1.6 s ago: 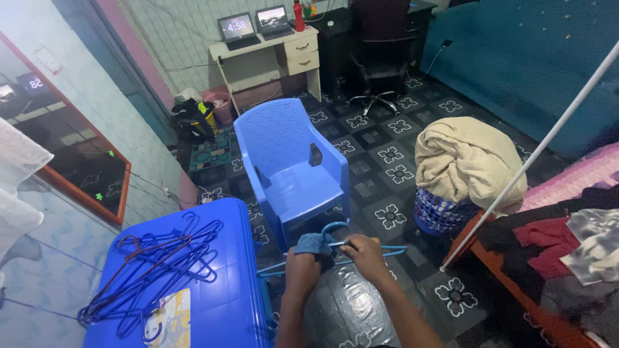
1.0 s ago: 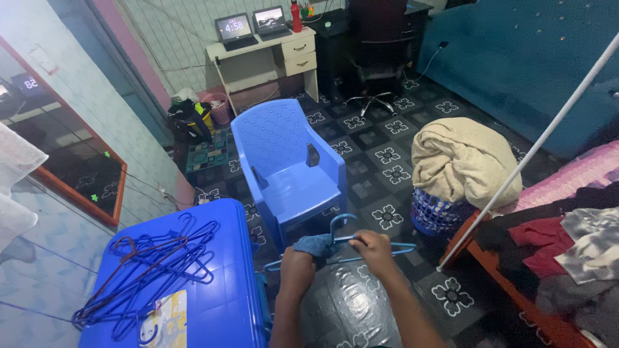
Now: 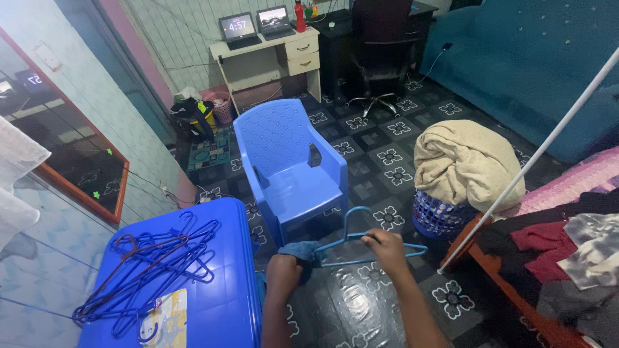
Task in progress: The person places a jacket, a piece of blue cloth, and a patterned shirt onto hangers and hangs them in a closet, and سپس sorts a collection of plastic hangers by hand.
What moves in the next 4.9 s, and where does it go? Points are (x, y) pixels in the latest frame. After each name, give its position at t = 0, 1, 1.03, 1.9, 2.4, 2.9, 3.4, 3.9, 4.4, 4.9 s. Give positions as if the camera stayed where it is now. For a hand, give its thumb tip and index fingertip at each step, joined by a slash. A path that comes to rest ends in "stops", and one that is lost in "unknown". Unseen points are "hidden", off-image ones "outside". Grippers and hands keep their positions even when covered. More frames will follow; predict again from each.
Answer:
light blue plastic hanger: (351, 247) (342, 241) (342, 241) (336, 238) (325, 234) (374, 202) (377, 199) (364, 237) (346, 260) (346, 251)
blue cloth: (301, 253) (287, 244) (287, 244) (289, 245) (284, 239) (340, 250) (312, 247) (305, 246) (300, 250) (291, 248)
left hand: (298, 266)/(295, 264) (276, 242)/(277, 236) (278, 242)/(280, 236) (289, 242)/(286, 236) (286, 230)/(287, 227) (352, 254)/(353, 255) (323, 251)/(324, 242) (321, 252)/(316, 241) (316, 251)/(312, 242) (294, 243)/(296, 239)
right hand: (362, 239)/(366, 236) (371, 231)/(369, 236) (371, 231)/(369, 235) (363, 231)/(359, 237) (353, 234)/(350, 240) (402, 218)/(390, 225) (379, 230)/(376, 231) (351, 243)/(356, 232) (347, 255)/(352, 252) (349, 244)/(353, 242)

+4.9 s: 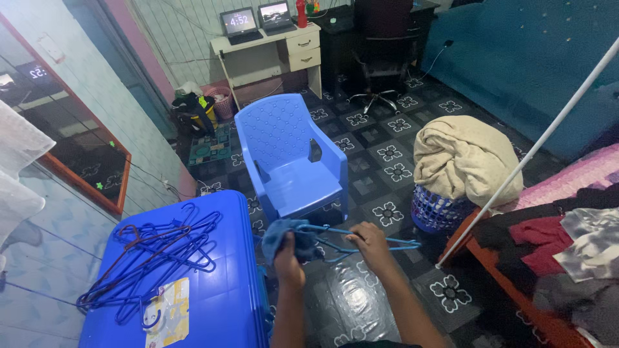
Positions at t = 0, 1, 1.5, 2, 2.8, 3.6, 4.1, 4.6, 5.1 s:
light blue plastic hanger: (342, 244) (351, 236) (378, 228) (364, 227) (337, 230) (348, 245) (355, 247) (348, 252) (356, 248)
blue cloth: (288, 240) (298, 244) (258, 254) (298, 241) (296, 242) (308, 247) (302, 250) (311, 251) (298, 253)
left hand: (292, 235)/(294, 231) (303, 238)/(302, 234) (245, 247)/(256, 233) (292, 233)/(301, 230) (309, 242)/(310, 231) (318, 249)/(324, 242) (307, 252)/(314, 242) (319, 253)/(323, 246) (312, 256)/(312, 248)
right hand: (346, 237)/(350, 234) (364, 228)/(363, 230) (395, 214)/(391, 220) (382, 222)/(376, 227) (388, 220)/(402, 213) (353, 230)/(354, 231) (360, 228)/(360, 231) (351, 236)/(353, 237) (360, 229)/(363, 234)

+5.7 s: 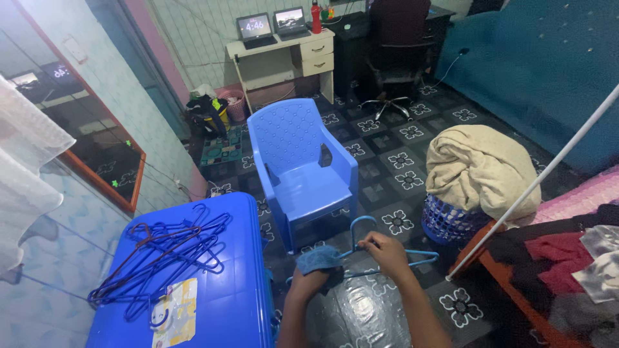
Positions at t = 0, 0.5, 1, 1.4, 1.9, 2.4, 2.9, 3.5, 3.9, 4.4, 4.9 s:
blue cloth: (319, 260) (309, 260) (309, 260) (313, 257) (300, 257) (303, 258) (307, 259) (306, 256) (306, 254) (298, 255) (309, 255)
left hand: (332, 266)/(333, 257) (325, 265)/(325, 255) (324, 266)/(325, 254) (324, 261)/(327, 251) (312, 261)/(313, 251) (316, 264)/(317, 254) (322, 268)/(323, 256) (319, 265)/(322, 257) (319, 260)/(320, 250) (311, 264)/(307, 251) (320, 263)/(321, 253)

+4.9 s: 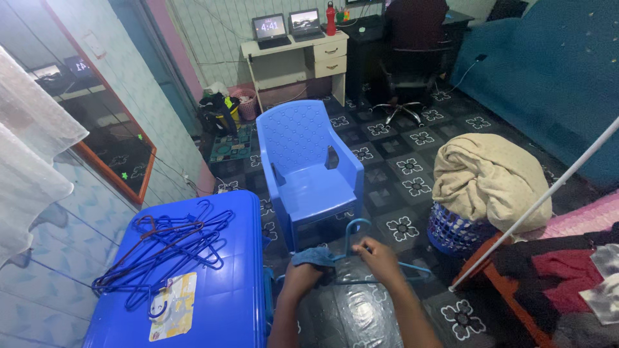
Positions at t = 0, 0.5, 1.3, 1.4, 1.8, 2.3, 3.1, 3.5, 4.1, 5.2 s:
light blue plastic hanger: (351, 268) (337, 268) (336, 272) (335, 274) (345, 270) (353, 269) (350, 267) (357, 268) (351, 268) (346, 267)
blue cloth: (313, 258) (311, 258) (307, 244) (307, 244) (322, 243) (336, 248) (329, 250) (332, 252) (320, 247) (319, 247)
left hand: (324, 267)/(325, 257) (320, 268)/(322, 255) (314, 248)/(315, 239) (313, 245)/(315, 237) (328, 247)/(338, 240) (344, 247)/(343, 244) (343, 252)/(342, 246) (349, 264)/(344, 255) (346, 256)/(336, 257) (341, 262)/(336, 247)
right hand: (353, 248)/(360, 254) (340, 254)/(346, 259) (343, 262)/(350, 264) (342, 263)/(349, 263) (348, 265)/(355, 261) (360, 263)/(358, 256) (355, 259)/(360, 258) (361, 259)/(365, 257) (358, 262)/(363, 258) (358, 265)/(363, 262)

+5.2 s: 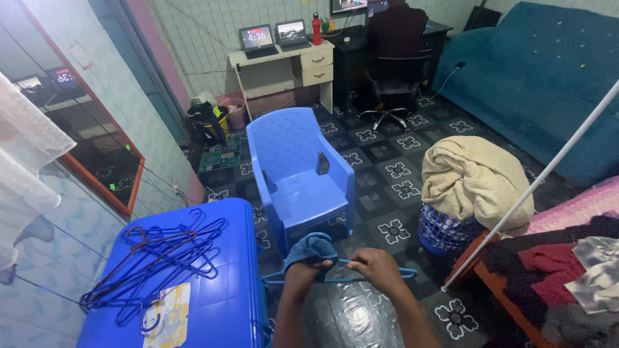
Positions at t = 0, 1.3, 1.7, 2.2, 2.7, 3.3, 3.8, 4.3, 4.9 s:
light blue plastic hanger: (338, 269) (335, 269) (340, 264) (332, 264) (340, 263) (358, 254) (357, 252) (347, 250) (397, 220)
blue cloth: (310, 250) (304, 254) (301, 258) (288, 257) (285, 259) (282, 245) (297, 247) (289, 241) (357, 260)
left hand: (333, 264)/(327, 250) (328, 265)/(323, 252) (323, 268)/(322, 259) (310, 264)/(308, 253) (306, 264)/(307, 256) (292, 246)/(289, 241) (288, 238)/(295, 226) (293, 233)/(301, 229) (378, 261)/(376, 263)
right hand: (349, 266)/(354, 264) (348, 269)/(352, 266) (362, 249)/(362, 252) (351, 263)/(353, 256) (361, 257)/(364, 252) (381, 250)/(385, 248) (380, 247)/(380, 250) (373, 248)/(375, 251) (422, 242)/(412, 244)

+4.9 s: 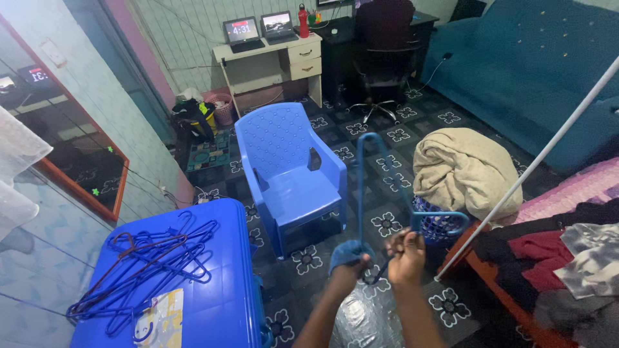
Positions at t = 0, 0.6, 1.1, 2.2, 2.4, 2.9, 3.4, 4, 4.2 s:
light blue plastic hanger: (387, 213) (400, 202) (360, 247) (323, 254) (354, 265) (502, 331) outside outside (598, 281)
blue cloth: (349, 255) (329, 257) (299, 268) hidden hidden hidden hidden hidden hidden
left hand: (369, 255)/(368, 257) (351, 254)/(349, 251) (326, 266)/(318, 264) (221, 283)/(227, 275) (302, 259)/(307, 249) (461, 294)/(470, 280) (582, 319)/(589, 319) outside outside/(607, 258)
right hand: (412, 234)/(403, 237) (404, 234)/(394, 232) (339, 256)/(339, 240) (359, 231)/(351, 237) (397, 249)/(386, 252) outside outside outside/(615, 323) outside/(612, 308)

